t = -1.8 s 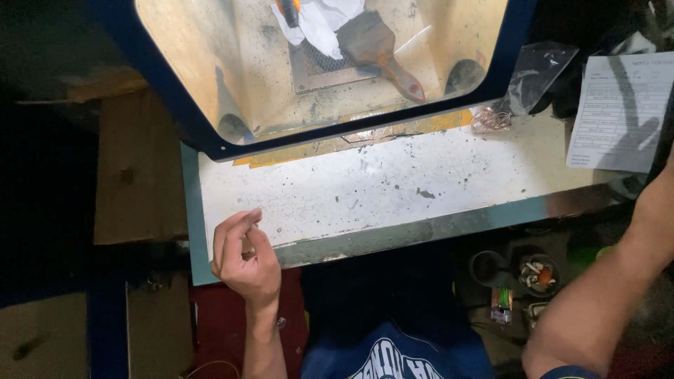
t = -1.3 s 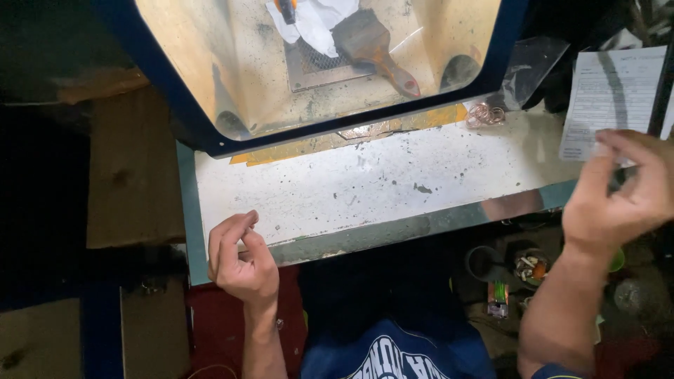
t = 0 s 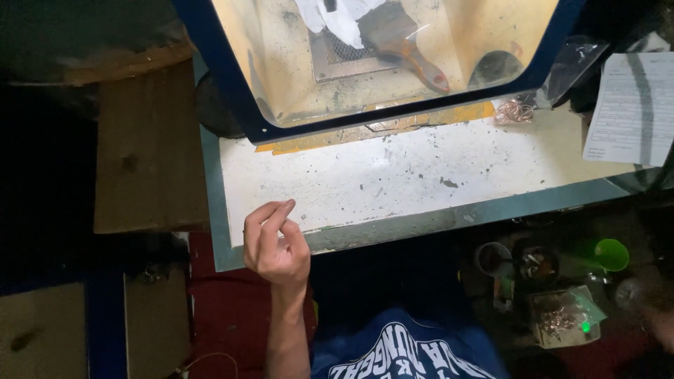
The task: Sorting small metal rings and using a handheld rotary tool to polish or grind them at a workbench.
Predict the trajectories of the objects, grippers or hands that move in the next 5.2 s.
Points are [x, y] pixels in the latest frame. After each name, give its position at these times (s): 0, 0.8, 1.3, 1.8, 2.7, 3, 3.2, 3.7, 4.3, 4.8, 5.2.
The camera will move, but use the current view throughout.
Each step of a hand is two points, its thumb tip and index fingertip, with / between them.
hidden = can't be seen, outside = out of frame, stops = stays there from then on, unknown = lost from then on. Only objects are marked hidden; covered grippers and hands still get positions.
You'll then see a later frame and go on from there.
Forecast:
printed paper sheets: [634, 108] [634, 108] [634, 108] [634, 108] [634, 108] [634, 108] [634, 108] [634, 108] [634, 108] [662, 91] hidden
full plastic bag of copper rings: [563, 318] hidden hidden [567, 310] [581, 244] [523, 170] [494, 164] [467, 168] [442, 176] stops
left hand: [278, 213]/[294, 203] [276, 214]/[293, 201] [278, 214]/[294, 201] [278, 215]/[293, 204] [277, 214]/[290, 204] [275, 217]/[289, 206] [286, 215]/[299, 203] [434, 175]/[437, 152] [402, 182]/[397, 166] stops

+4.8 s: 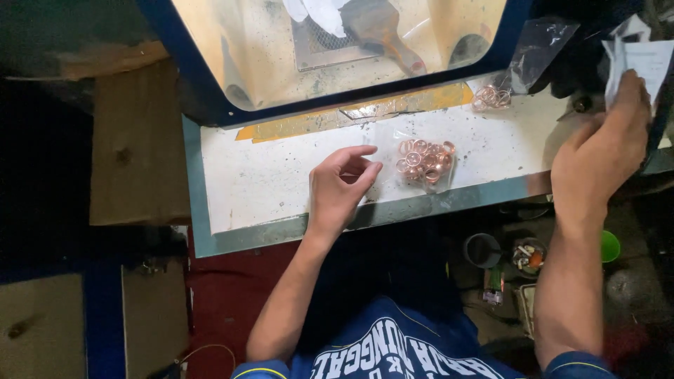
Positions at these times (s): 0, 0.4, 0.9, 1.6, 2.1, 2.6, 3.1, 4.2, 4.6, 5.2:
green polishing compound bar: hidden hidden hidden hidden hidden hidden hidden hidden [217, 99] [215, 113]
left hand: [380, 166]/[377, 150] [379, 168]/[376, 150] [381, 170]/[376, 152] [383, 170]/[379, 152] [384, 170]/[379, 153] [379, 170]/[376, 153] [350, 174]/[348, 158] [296, 180]/[297, 165] [235, 103]/[201, 84] [248, 93]/[199, 54]

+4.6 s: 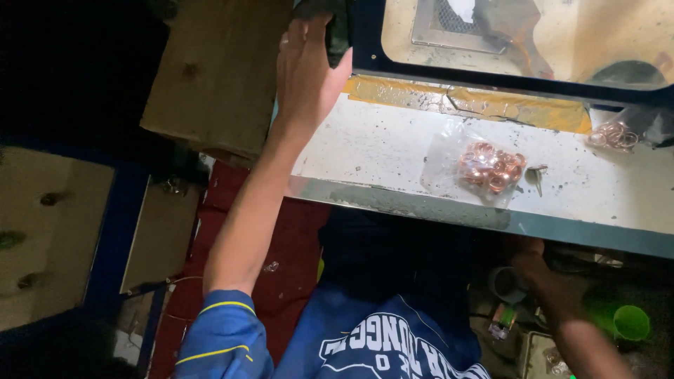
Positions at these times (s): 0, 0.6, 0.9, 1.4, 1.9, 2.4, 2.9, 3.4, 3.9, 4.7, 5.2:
full plastic bag of copper rings: [485, 167] [485, 167] [485, 167] [485, 167] [485, 167] [479, 168] [508, 136] stops
round grey buffing wheel: [325, 26] [318, 22] [314, 19] [310, 59] [333, 123] [406, 130] [427, 126] stops
green polishing compound bar: [338, 40] [330, 54] [325, 61] [318, 72] [340, 126] [409, 136] [438, 127] stops
rotary tool handpiece: hidden hidden hidden [554, 300] [546, 225] [519, 181] [543, 175] [490, 234] [465, 230] [473, 217] [488, 208]
small black-tipped bit: hidden hidden hidden [507, 281] [506, 198] [485, 149] [512, 136] [450, 210] [425, 209] [427, 195] [453, 181]
left hand: [351, 51]/[329, 18] [357, 46]/outside [360, 73]/outside [336, 96]/[313, 37] [357, 161]/[340, 94] [427, 165]/[425, 99] [441, 173]/[429, 91] [516, 246]/[527, 220] [476, 235]/[478, 222] [455, 220]/[476, 207] [470, 210]/[494, 187]
right hand: [515, 252]/[527, 228] [526, 252]/[530, 254] [559, 277]/[558, 282] [562, 317]/[558, 302] [540, 242]/[547, 226] [492, 200]/[533, 185] [522, 182]/[549, 169] [495, 263]/[510, 229] outside unknown

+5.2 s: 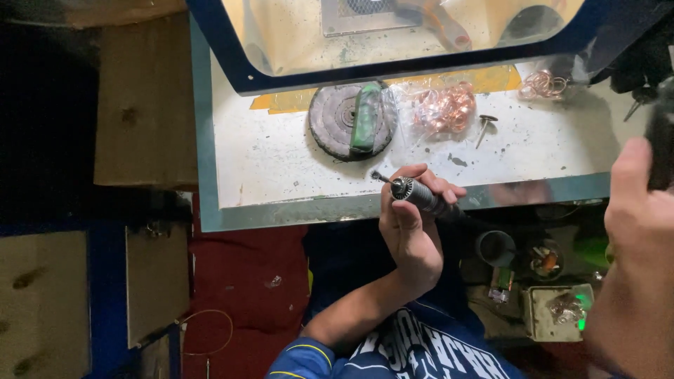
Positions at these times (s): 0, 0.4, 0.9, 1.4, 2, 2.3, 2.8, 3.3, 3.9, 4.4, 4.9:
wheel brush bit: [487, 121] [487, 121] [487, 121] [487, 121] [487, 121] [487, 121] [487, 121] [487, 121] [487, 121] [494, 148] [459, 175]
rotary tool handpiece: [420, 196] [396, 212] [388, 220] [397, 213] [409, 213] [412, 210] [426, 206] [445, 212] [415, 218] [429, 213] [444, 213]
small black-tipped bit: [379, 177] [362, 184] [362, 191] [384, 191] [397, 186] [401, 184] [417, 184] [468, 164] [550, 115] [545, 116] [545, 116]
black-handled chuck key: [661, 137] [483, 217] [445, 225] [457, 207] [448, 202] [459, 206] [480, 196] [523, 186] [552, 146] [542, 158] [519, 206]
left hand: [400, 204]/[424, 171] [371, 203]/[404, 174] [362, 203]/[413, 178] [385, 201]/[410, 209] [397, 196]/[424, 208] [400, 193]/[427, 205] [415, 192]/[438, 206] [437, 208]/[460, 210] [402, 228]/[428, 205] [416, 208]/[448, 193] [430, 206]/[461, 206]
right hand: [630, 150]/[641, 143] [473, 232]/[459, 191] [433, 226]/[412, 205] [458, 227]/[474, 212] [471, 208]/[451, 183] [464, 217]/[455, 214] [477, 163]/[492, 177] [465, 174]/[467, 170] [523, 131]/[540, 99] [495, 141]/[505, 130] [464, 186]/[462, 187]

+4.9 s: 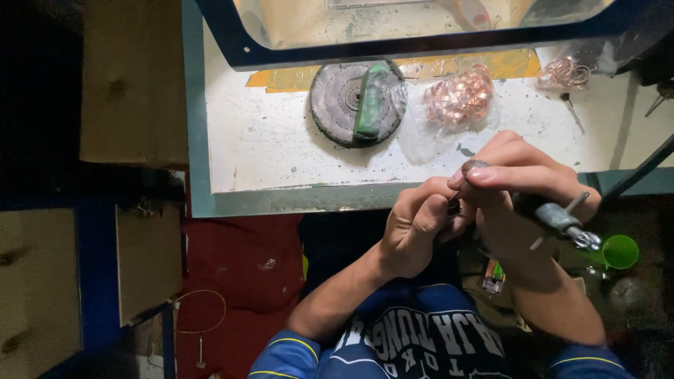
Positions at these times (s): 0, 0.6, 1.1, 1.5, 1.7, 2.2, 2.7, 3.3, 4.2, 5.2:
plastic bag with a few thin rings: [570, 69] [570, 69] [570, 69] [570, 69] [570, 69] [570, 69] [570, 69] [570, 69] [570, 69] [566, 112]
wheel brush bit: [473, 171] [443, 186] [392, 164] [398, 171] [402, 174] [404, 174] [409, 177] [425, 194] [635, 86] outside
rotary tool handpiece: [452, 210] [442, 218] [407, 206] [411, 213] [414, 215] [415, 214] [418, 217] [431, 223] [605, 158] [613, 161]
black-handled chuck key: [548, 214] [504, 245] [493, 193] [479, 197] [482, 196] [489, 207] [483, 206] [476, 221] [649, 203] [632, 217]
left hand: [437, 202]/[470, 203] [435, 198]/[446, 220] [391, 183]/[434, 154] [398, 185]/[440, 157] [400, 187]/[443, 159] [403, 189]/[442, 160] [409, 191]/[454, 168] [421, 203]/[463, 197] [592, 103]/[615, 91] [533, 132]/[567, 103]
right hand: [478, 184]/[476, 184] [452, 207]/[435, 193] [495, 197]/[496, 173] [483, 202]/[469, 183] [488, 197]/[473, 183] [475, 288]/[526, 190] [495, 201]/[489, 195] [487, 234]/[484, 197] [576, 185]/[611, 204] [582, 184]/[597, 201]

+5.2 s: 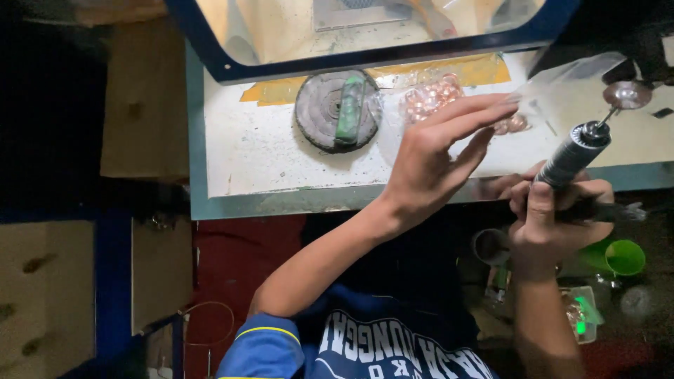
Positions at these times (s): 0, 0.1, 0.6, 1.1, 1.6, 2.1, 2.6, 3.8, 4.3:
full plastic bag of copper rings: [432, 101] [432, 101] [432, 101] [432, 101] [432, 101] [432, 101] [432, 101] [445, 125] [436, 152]
plastic bag with a few thin rings: [519, 114] [466, 129] [203, 130] [217, 110] stops
wheel brush bit: [627, 96] [584, 103] [465, 91] [420, 112] [443, 113] [464, 112] [448, 124] [502, 92] [448, 103]
green polishing compound bar: [351, 109] [351, 109] [351, 109] [351, 109] [351, 109] [368, 88] [433, 75] stops
rotary tool handpiece: [571, 158] [546, 161] [470, 150] [453, 159] [474, 160] [489, 162] [480, 165] [504, 149] [467, 154]
black-handled chuck key: [592, 211] [571, 212] [511, 190] [501, 177] [521, 163] [537, 172] [526, 177] [526, 167] [493, 163]
left hand: [491, 133]/[514, 105] [440, 150]/[447, 122] [195, 132]/[180, 114] [214, 116]/[213, 98] [313, 144]/[288, 106] [358, 100]/[363, 74] [414, 83]/[423, 61] [455, 163]/[435, 97] [413, 164]/[375, 111]
right hand: [542, 180]/[562, 198] [520, 180]/[546, 203] [453, 171]/[488, 184] [440, 177]/[475, 191] [459, 171]/[499, 160] [472, 174]/[505, 169] [469, 176]/[505, 171] [484, 161]/[509, 145] [441, 171]/[463, 168]

